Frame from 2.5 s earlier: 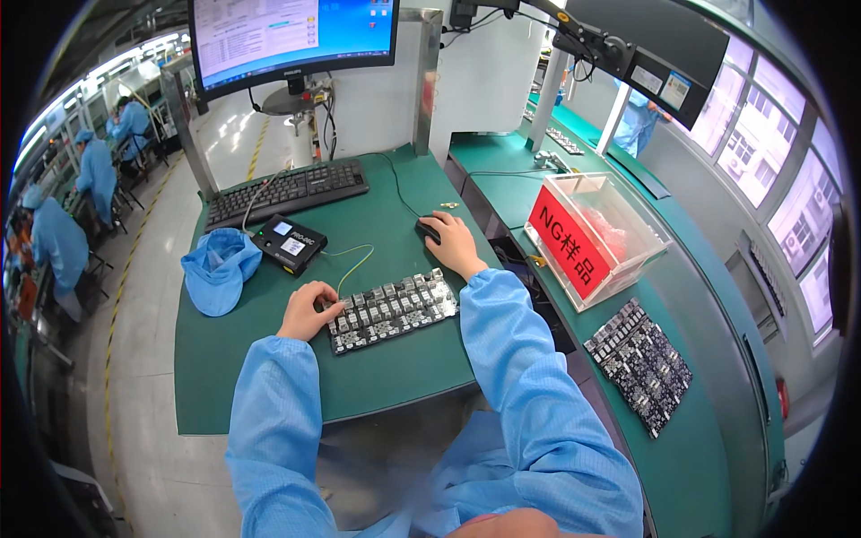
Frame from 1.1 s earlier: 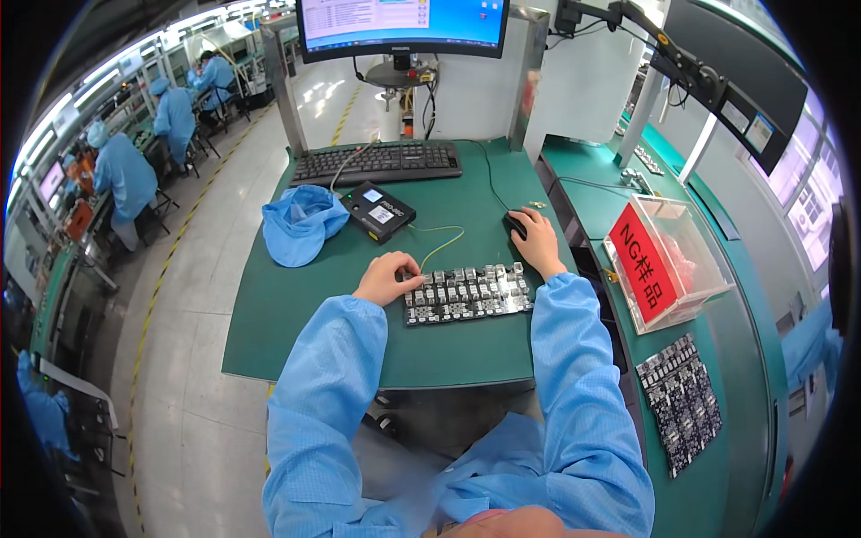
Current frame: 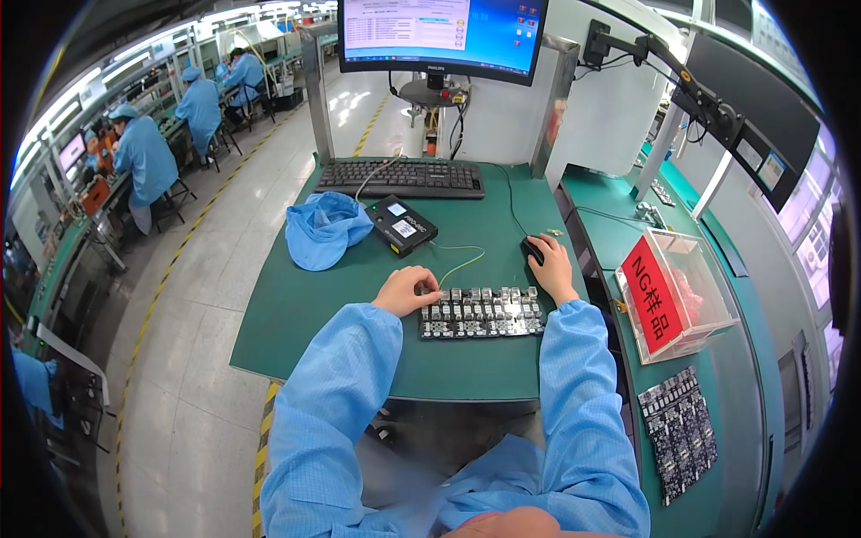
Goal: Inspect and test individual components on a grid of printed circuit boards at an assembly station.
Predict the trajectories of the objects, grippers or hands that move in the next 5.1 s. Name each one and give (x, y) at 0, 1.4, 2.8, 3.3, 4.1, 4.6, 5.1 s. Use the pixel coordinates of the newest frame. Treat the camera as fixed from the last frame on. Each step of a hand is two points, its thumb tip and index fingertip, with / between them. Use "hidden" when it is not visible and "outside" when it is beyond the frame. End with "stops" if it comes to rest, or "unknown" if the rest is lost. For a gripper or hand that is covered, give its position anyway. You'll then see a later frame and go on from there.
test probe with thin yellow-green wire: (430, 289) (432, 288) (431, 287) (432, 286) (432, 288) (461, 283) (460, 286)
left hand: (439, 298)/(431, 292) (439, 297)/(431, 290) (440, 296)/(433, 291) (441, 296)/(434, 290) (439, 295)/(431, 288) (467, 289)/(459, 286) (468, 294)/(461, 292)

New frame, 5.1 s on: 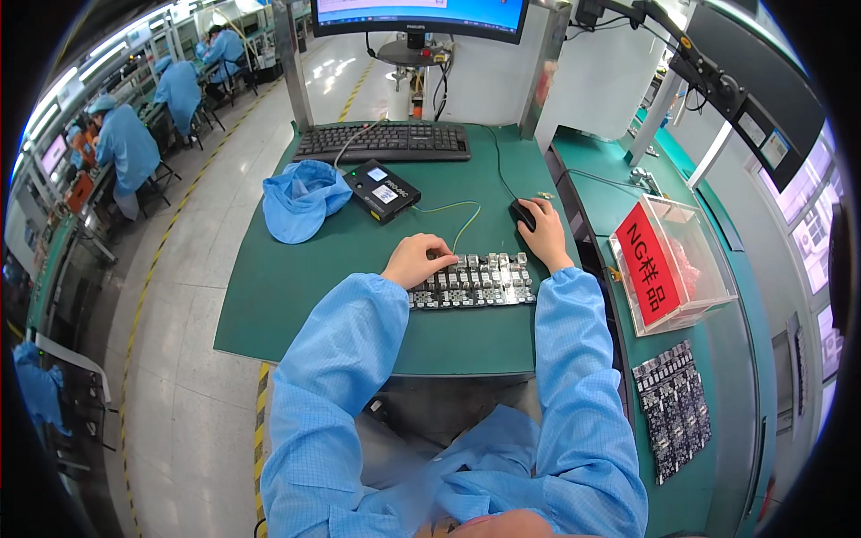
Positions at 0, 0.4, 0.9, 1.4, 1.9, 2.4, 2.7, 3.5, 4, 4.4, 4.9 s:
left hand: (454, 261)/(446, 259) (457, 265)/(446, 260) (456, 265)/(449, 257) (458, 266)/(455, 253) (458, 263)/(456, 239) (458, 263)/(457, 228) unknown

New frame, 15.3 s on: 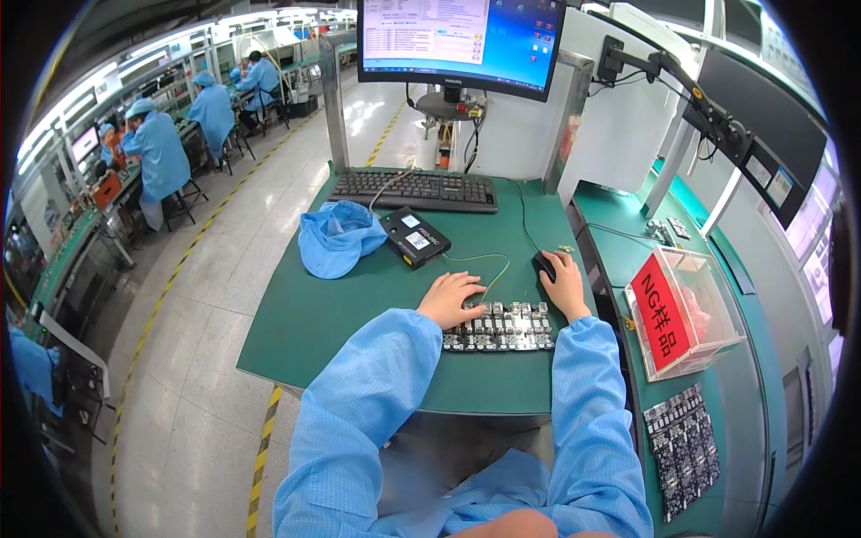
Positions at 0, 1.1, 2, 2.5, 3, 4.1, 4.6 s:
test probe with thin yellow-green wire: (476, 303) hidden (473, 279) (501, 299) stops

